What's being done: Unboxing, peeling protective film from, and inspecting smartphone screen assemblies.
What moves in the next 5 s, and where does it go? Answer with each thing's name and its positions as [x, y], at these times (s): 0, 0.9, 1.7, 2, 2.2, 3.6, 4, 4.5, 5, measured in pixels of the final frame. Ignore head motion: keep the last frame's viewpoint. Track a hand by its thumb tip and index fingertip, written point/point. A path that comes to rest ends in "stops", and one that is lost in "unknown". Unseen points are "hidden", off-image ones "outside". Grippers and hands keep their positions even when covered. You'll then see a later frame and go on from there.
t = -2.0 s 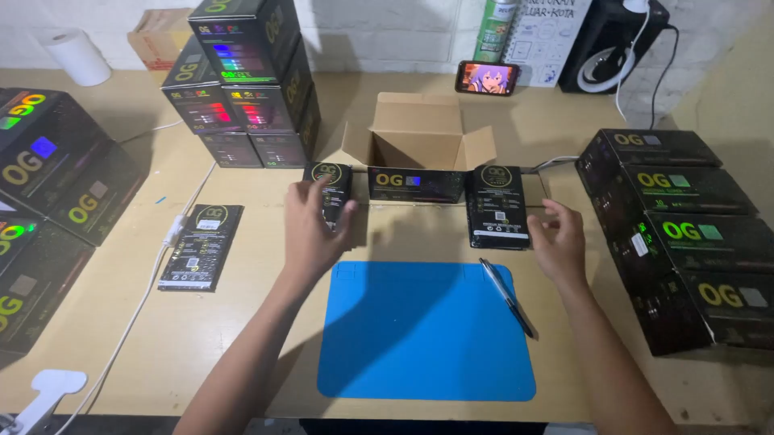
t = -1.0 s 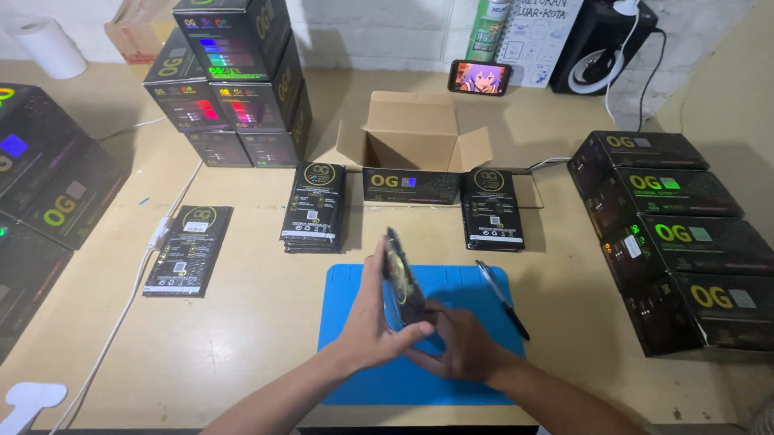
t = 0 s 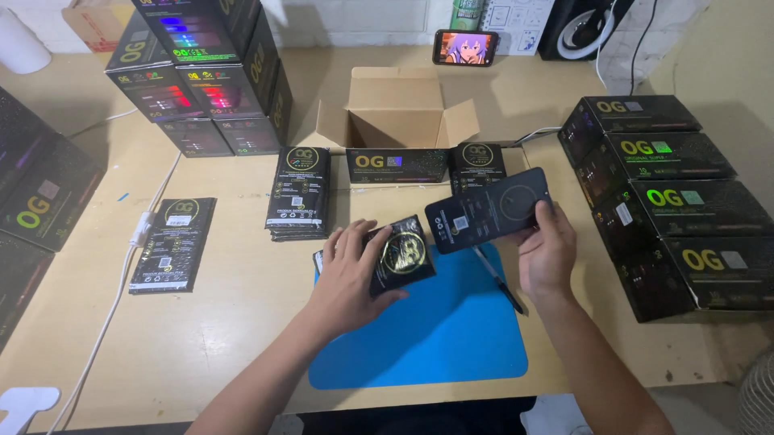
black OG screen packaging sleeve: [377, 260] [367, 242] stops
phone screen assembly with printed film: [489, 210] [416, 255] [404, 243] [403, 254] [400, 264] [388, 273] [388, 272] [388, 269] [390, 265]
left hand: [401, 297]/[389, 227] [384, 275]/[390, 237] [377, 278]/[382, 265] [373, 293]/[377, 277] [362, 303]/[370, 285] [353, 293]/[351, 285] [352, 289]/[352, 282] [353, 286]/[363, 271] [356, 286]/[365, 266]
right hand: [546, 199]/[530, 201] [470, 260]/[479, 256] [434, 327]/[440, 330] [475, 315]/[475, 306] [477, 298]/[477, 292] [456, 319]/[456, 314] [453, 318]/[455, 313] [445, 317]/[447, 311] [446, 315]/[450, 310]

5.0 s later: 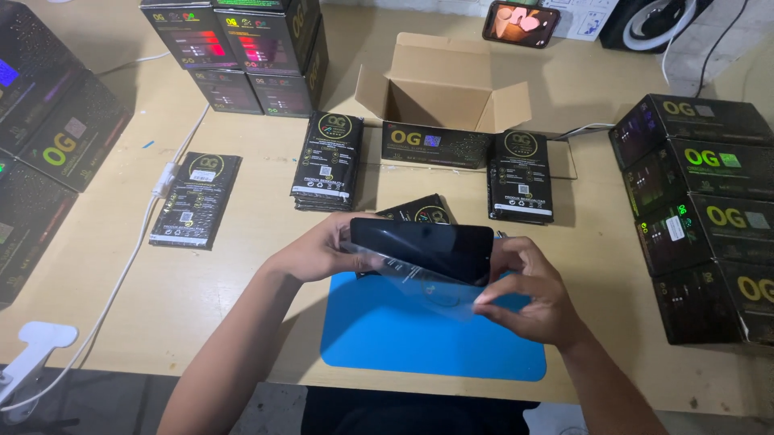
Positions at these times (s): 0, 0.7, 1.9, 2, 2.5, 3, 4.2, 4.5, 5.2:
phone screen assembly with printed film: [422, 249] [435, 268] [436, 273] [438, 270] [445, 271] [441, 268] [435, 224] [449, 228] [455, 226]
left hand: [385, 267]/[397, 247] [403, 270]/[408, 275] [407, 231]/[418, 243] [391, 235]/[408, 250] [408, 247]/[420, 273] [393, 246]/[406, 254] [395, 217]/[417, 229] [403, 227]/[428, 228] [412, 232]/[440, 218]
right hand: [475, 309]/[480, 304] [497, 246]/[505, 259] [507, 256]/[512, 271] [510, 250]/[513, 263] [516, 235]/[519, 245] [515, 237]/[513, 252] [543, 216]/[543, 221] [454, 273]/[450, 245] [463, 255]/[451, 236]

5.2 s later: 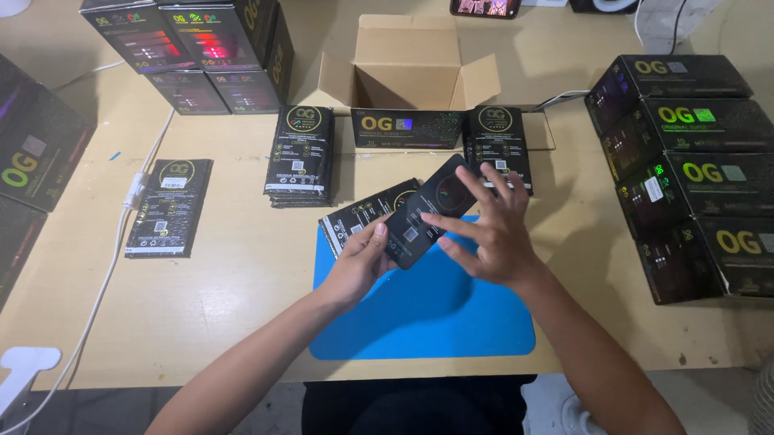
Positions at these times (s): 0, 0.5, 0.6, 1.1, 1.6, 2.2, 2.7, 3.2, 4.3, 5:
phone screen assembly with printed film: [429, 211] [428, 206] [432, 206] [433, 246] [428, 268] [423, 270] [415, 277] [422, 286] [431, 265] [426, 238]
left hand: [385, 222]/[415, 205] [370, 218]/[401, 202] [369, 221]/[399, 207] [405, 246]/[412, 244] [409, 251]/[415, 274] [423, 259]/[428, 276] [431, 262]/[423, 270] [404, 249]/[414, 290] [408, 261]/[413, 276] [414, 261]/[434, 222]
right hand: [441, 240]/[428, 222] [540, 177]/[513, 153] [517, 190]/[490, 164] [447, 236]/[438, 219] [437, 254]/[427, 243] [432, 254]/[423, 251] [425, 259]/[414, 261] [432, 268]/[425, 270] [442, 250]/[434, 249] [449, 255]/[445, 211]

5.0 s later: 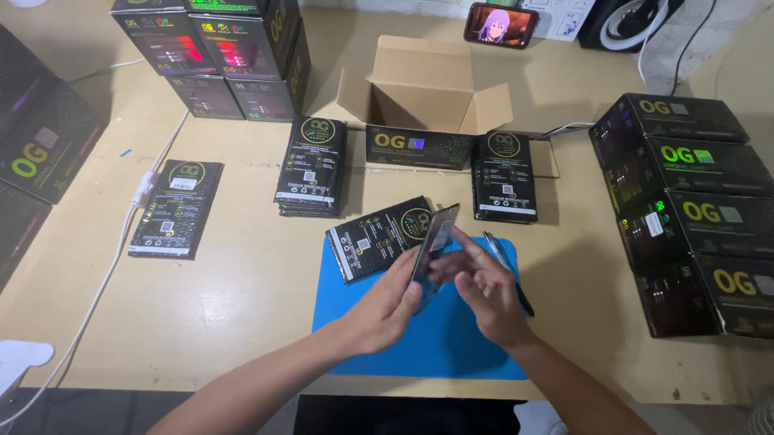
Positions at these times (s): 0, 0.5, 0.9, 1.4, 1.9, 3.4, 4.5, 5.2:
phone screen assembly with printed film: [433, 256] [403, 237] [437, 219] [433, 220] [429, 221] [461, 196] [430, 220] [431, 244]
left hand: [422, 279]/[442, 240] [382, 250]/[424, 244] [436, 290]/[429, 291] [437, 283]/[440, 293] [445, 295]/[437, 293] [442, 309]/[447, 298] [433, 290]/[438, 284] [426, 289]/[438, 289]
right hand: [455, 274]/[452, 230] [417, 295]/[415, 286] [440, 278]/[443, 275] [446, 273]/[441, 265] [433, 274]/[432, 273] [465, 246]/[461, 237] [447, 271]/[445, 277] [448, 275]/[428, 270]

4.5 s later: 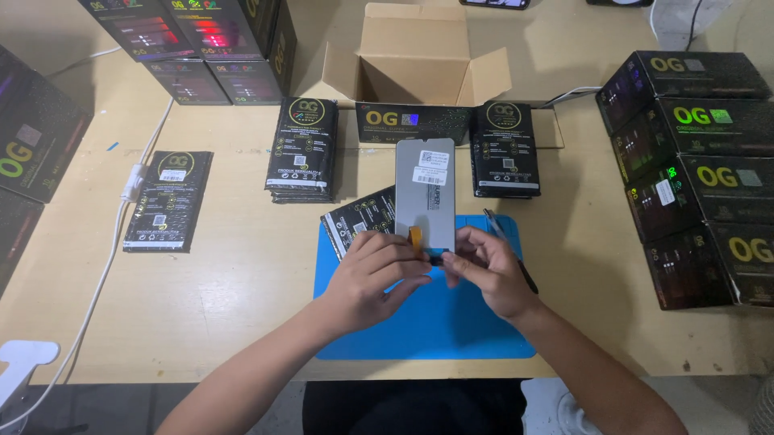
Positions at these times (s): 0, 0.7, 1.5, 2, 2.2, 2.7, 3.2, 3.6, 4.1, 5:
phone screen assembly with printed film: [424, 202] [426, 227] [416, 229] [407, 255] [402, 264] [408, 247] [418, 242] [417, 225] [435, 278] [422, 268]
left hand: [430, 276]/[434, 270] [422, 275]/[436, 274] [426, 270]/[416, 270] [408, 272]/[403, 265] [402, 296]/[398, 272] [414, 272]/[401, 218] [432, 299]/[412, 210] [406, 253]/[381, 189] [438, 294]/[432, 226] [421, 264]/[421, 223]
right hand: [445, 254]/[444, 261] [444, 260]/[425, 254] [414, 301]/[429, 216] [400, 319]/[406, 237] [403, 306]/[405, 241] [402, 330]/[418, 228] [413, 331]/[425, 220] [427, 287]/[440, 218] [431, 296]/[464, 205] [418, 327]/[434, 221]

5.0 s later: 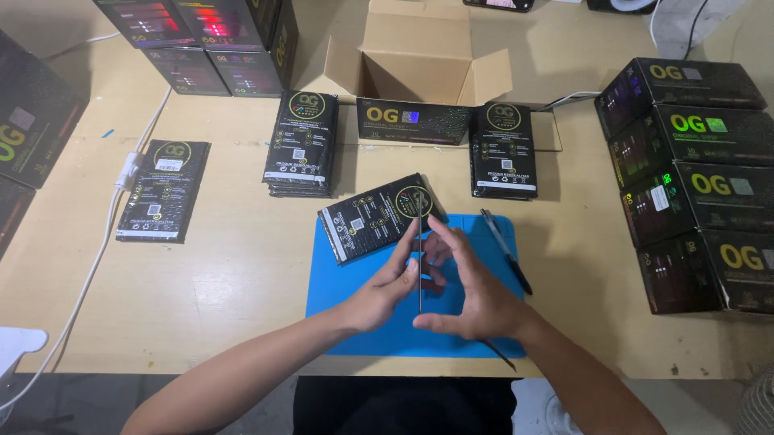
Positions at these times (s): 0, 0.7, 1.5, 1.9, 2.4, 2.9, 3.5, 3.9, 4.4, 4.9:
phone screen assembly with printed film: [420, 265] [404, 249] [417, 268] [420, 274] stops
black and clear pen: [507, 251] [507, 251] [541, 231] [496, 254] [488, 249] [481, 248] [482, 246] [482, 247] [482, 247] [487, 242]
left hand: [419, 260]/[420, 219] [403, 238]/[423, 229] [424, 270]/[425, 255] [425, 271]/[427, 260] [432, 266]/[426, 252] [436, 267]/[425, 254] [437, 264]/[427, 254] [436, 263]/[428, 252] [436, 261]/[428, 251] [440, 262]/[426, 244]
right hand: [414, 323]/[433, 217] [484, 249]/[499, 236] [505, 221]/[520, 228] [443, 254]/[456, 249] [433, 237]/[452, 251] [429, 236]/[442, 250] [428, 232]/[444, 247] [430, 233]/[445, 247] [431, 232]/[446, 246] [437, 229]/[448, 245]

